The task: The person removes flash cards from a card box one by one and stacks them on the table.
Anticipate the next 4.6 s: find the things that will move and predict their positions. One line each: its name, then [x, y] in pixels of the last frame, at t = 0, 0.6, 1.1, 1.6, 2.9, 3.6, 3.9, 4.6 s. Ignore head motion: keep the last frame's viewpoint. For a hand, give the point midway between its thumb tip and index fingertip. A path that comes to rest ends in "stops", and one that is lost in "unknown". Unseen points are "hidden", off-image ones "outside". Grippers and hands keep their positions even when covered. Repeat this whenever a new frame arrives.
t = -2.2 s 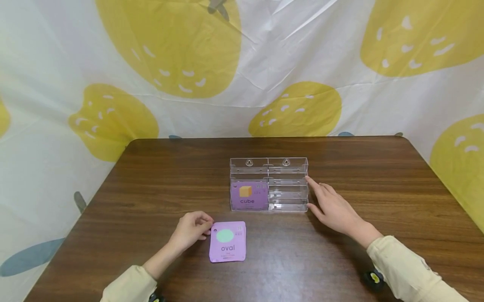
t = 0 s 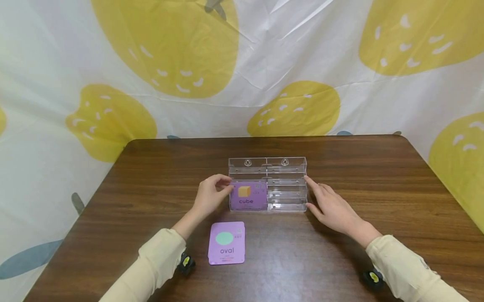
purple cube flash card: [247, 195] [247, 196] [247, 196] [245, 195] [235, 211] [230, 231] [229, 234] [228, 243]
left hand: [236, 182] [235, 183] [235, 185] [234, 185] [222, 203] [217, 219] [216, 222] [217, 225]

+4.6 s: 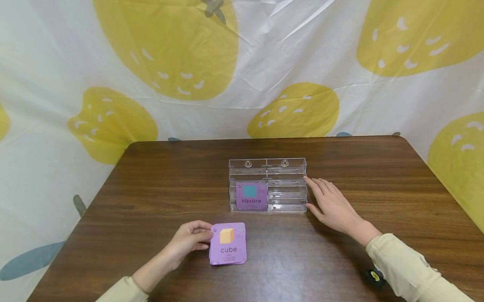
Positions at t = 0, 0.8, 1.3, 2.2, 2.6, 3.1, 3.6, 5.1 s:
left hand: [218, 226] [217, 226] [215, 226] [219, 208] [223, 198] [232, 188] [237, 184] [242, 188]

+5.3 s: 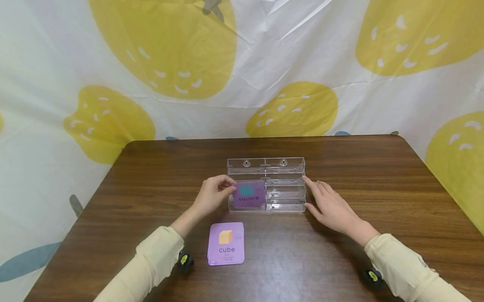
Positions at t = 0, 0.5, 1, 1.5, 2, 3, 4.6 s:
purple square flash card: [249, 195] [244, 185] [241, 191] [235, 202] [228, 223] [224, 243] [225, 242]
left hand: [239, 185] [234, 178] [230, 181] [224, 190] [218, 207] [216, 221] unknown

